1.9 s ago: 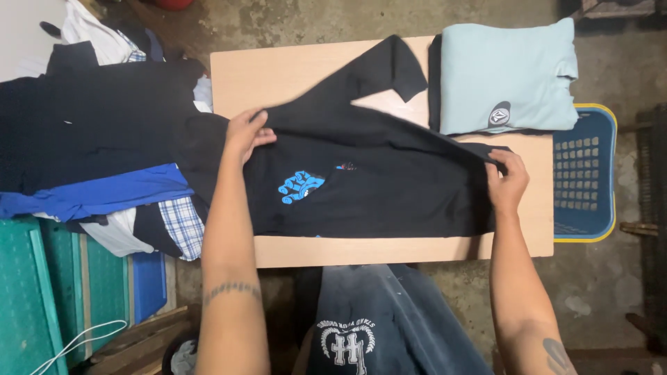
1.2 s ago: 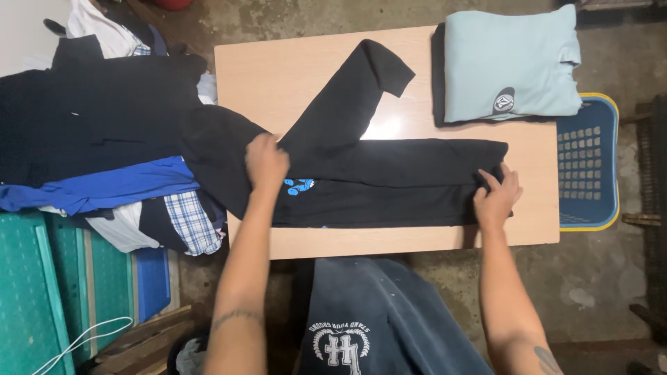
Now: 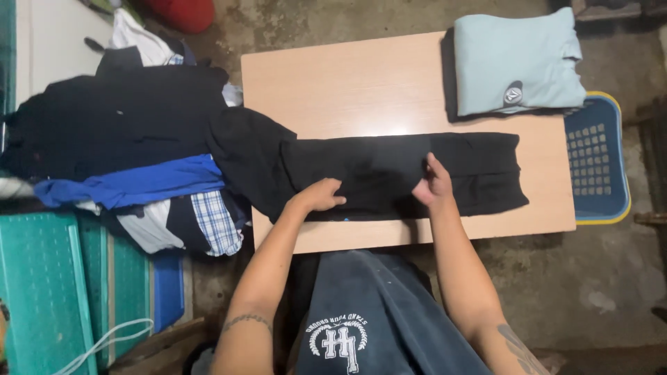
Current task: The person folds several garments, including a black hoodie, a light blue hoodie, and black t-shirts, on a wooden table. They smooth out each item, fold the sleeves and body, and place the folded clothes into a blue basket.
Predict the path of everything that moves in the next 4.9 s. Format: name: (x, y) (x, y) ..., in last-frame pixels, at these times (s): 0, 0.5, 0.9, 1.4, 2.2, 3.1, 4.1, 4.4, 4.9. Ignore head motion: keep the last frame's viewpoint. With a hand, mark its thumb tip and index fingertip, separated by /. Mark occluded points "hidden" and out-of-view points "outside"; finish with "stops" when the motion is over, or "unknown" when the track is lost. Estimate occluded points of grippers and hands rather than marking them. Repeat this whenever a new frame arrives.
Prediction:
black hoodie with blue graphic: (365, 175) (378, 176) (371, 179) (371, 184) (385, 189) (380, 187) (401, 181) (411, 178) (408, 174)
left hand: (344, 201)/(338, 192) (353, 174)/(346, 158) (346, 188)/(347, 170) (347, 208)/(336, 185) (235, 184)/(229, 162) (218, 205)/(214, 196) (258, 197)/(263, 187) (383, 186)/(388, 165) (391, 187)/(383, 160)
right hand: (427, 156)/(413, 149) (493, 171)/(494, 160) (494, 181)/(514, 180) (486, 171)/(503, 171) (347, 219)/(338, 208) (330, 229)/(331, 215) (348, 231)/(344, 210) (373, 234)/(367, 220) (488, 177)/(500, 165)

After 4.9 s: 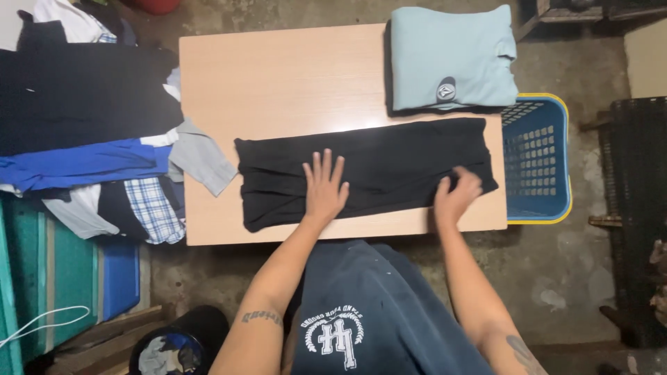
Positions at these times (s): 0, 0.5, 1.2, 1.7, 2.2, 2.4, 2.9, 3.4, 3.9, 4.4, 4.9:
black hoodie with blue graphic: (365, 172) (364, 173) (297, 176) (303, 183) (312, 181) (327, 180) (416, 166) (433, 167) (468, 92) (468, 56) (470, 76)
left hand: (347, 184)/(340, 156) (402, 194)/(406, 174) (293, 181)/(295, 179) (253, 186)/(254, 181) (278, 188)/(283, 179) (322, 180)/(320, 169) (381, 180)/(362, 152) (387, 158)/(390, 151) (360, 75)/(410, 67) (428, 20)/(422, 6) (458, 34)/(429, 40)
right hand: (444, 179)/(456, 167) (466, 151)/(482, 148) (279, 215)/(279, 168) (308, 215)/(305, 195) (292, 249)/(288, 199) (326, 229)/(341, 197) (443, 187)/(448, 168) (486, 170)/(482, 152) (557, 79)/(530, 68) (523, 72)/(517, 67) (487, 97)/(483, 105)

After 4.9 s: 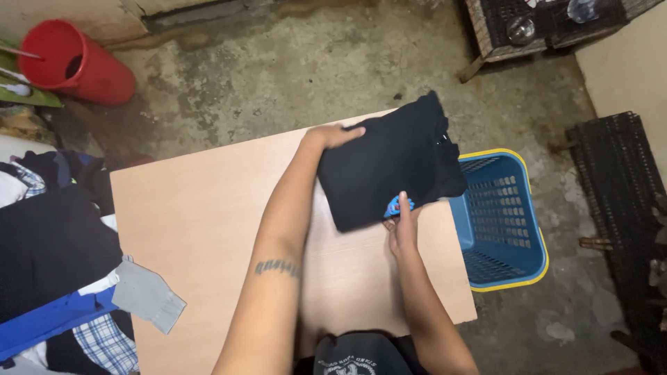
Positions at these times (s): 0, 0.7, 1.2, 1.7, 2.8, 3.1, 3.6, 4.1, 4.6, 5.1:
black hoodie with blue graphic: (388, 165) (361, 266) (378, 279) (487, 280) (477, 233) (477, 233) (477, 233) (477, 233) hidden hidden
left hand: (364, 133)/(343, 130) (322, 290)/(314, 288) (353, 284)/(343, 269) (467, 294)/(439, 273) (448, 266)/(433, 250) (453, 265)/(440, 250) (477, 299)/(466, 285) (360, 372)/(350, 359) outside outside
right hand: (404, 195)/(404, 197) (393, 271)/(399, 253) (408, 273)/(401, 270) (518, 272)/(507, 259) (495, 246)/(495, 234) (482, 254)/(479, 243) (476, 295)/(467, 286) (369, 361)/(360, 351) outside outside/(194, 366)

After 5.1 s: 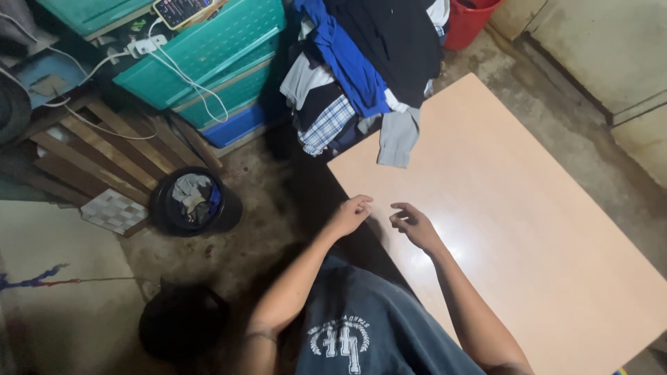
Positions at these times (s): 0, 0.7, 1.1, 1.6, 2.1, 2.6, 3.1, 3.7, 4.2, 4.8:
black t-shirt with red and gray print: (394, 44) (394, 44) (394, 44) (394, 44) (409, 51) (402, 46) (405, 48) (432, 84) (474, 173) (444, 193)
left hand: (369, 208)/(371, 200) (375, 128)/(376, 121) (387, 74)/(378, 83) (380, 62)/(376, 80) (382, 33)/(375, 15) (378, 49)/(376, 42) (392, 9)/(392, 12) (387, 52)/(386, 56) (351, 53)/(349, 72) (371, 155)/(367, 150)
right hand: (392, 219)/(392, 208) (385, 151)/(392, 137) (386, 107)/(400, 89) (386, 96)/(404, 76) (395, 84)/(404, 73) (414, 57)/(429, 53) (388, 74)/(411, 55) (459, 69)/(469, 58) (579, 174)/(612, 195) (413, 217)/(409, 217)

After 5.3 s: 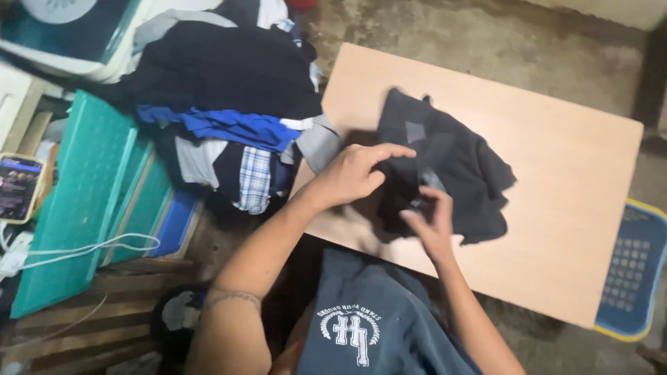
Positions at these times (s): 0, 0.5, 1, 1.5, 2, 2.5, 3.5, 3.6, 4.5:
black t-shirt with red and gray print: (443, 172) (426, 172) (434, 189) (495, 102) (456, 169) (523, 105) (462, 170) (467, 160) (463, 154)
left hand: (378, 174)/(412, 153) (371, 115)/(385, 96) (335, 130)/(339, 123) (369, 109)/(376, 99) (319, 215)/(325, 209) (321, 48)/(331, 34) (325, 198)/(331, 190) (333, 165)/(336, 160) (331, 160)/(326, 151)
right hand: (405, 213)/(422, 191) (464, 216)/(461, 202) (568, 193)/(560, 188) outside (520, 280)/(522, 273) outside (555, 282)/(553, 271) (567, 258)/(571, 249) (544, 256)/(549, 259)

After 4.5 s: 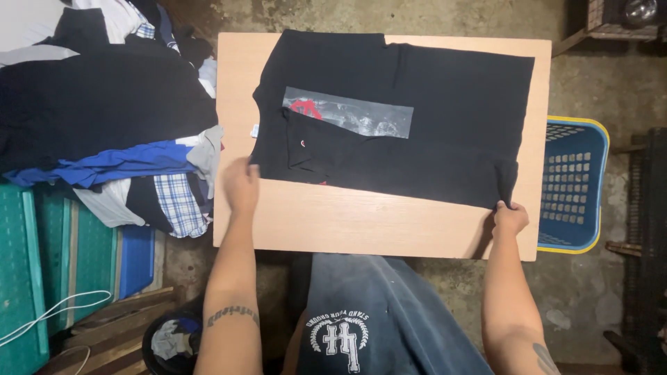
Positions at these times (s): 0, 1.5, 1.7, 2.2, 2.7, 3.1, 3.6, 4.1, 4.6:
black t-shirt with red and gray print: (394, 120) (388, 91) (404, 60) (384, 131) (384, 139) (398, 136) (385, 139) (383, 142) (386, 135)
left hand: (255, 167)/(248, 158) (188, 68)/(181, 76) (170, 81)/(155, 83) (245, 189)/(238, 184) (261, 172)/(248, 158) (314, 117)/(296, 110) (274, 185)/(281, 177) (279, 171)/(276, 156) (285, 115)/(279, 99)
right hand: (500, 200)/(505, 202) (621, 93)/(624, 99) (637, 108)/(650, 102) (507, 198)/(512, 199) (418, 166)/(423, 154) (347, 141)/(353, 124) (349, 191)/(347, 186) (380, 181)/(381, 172) (426, 126)/(427, 113)

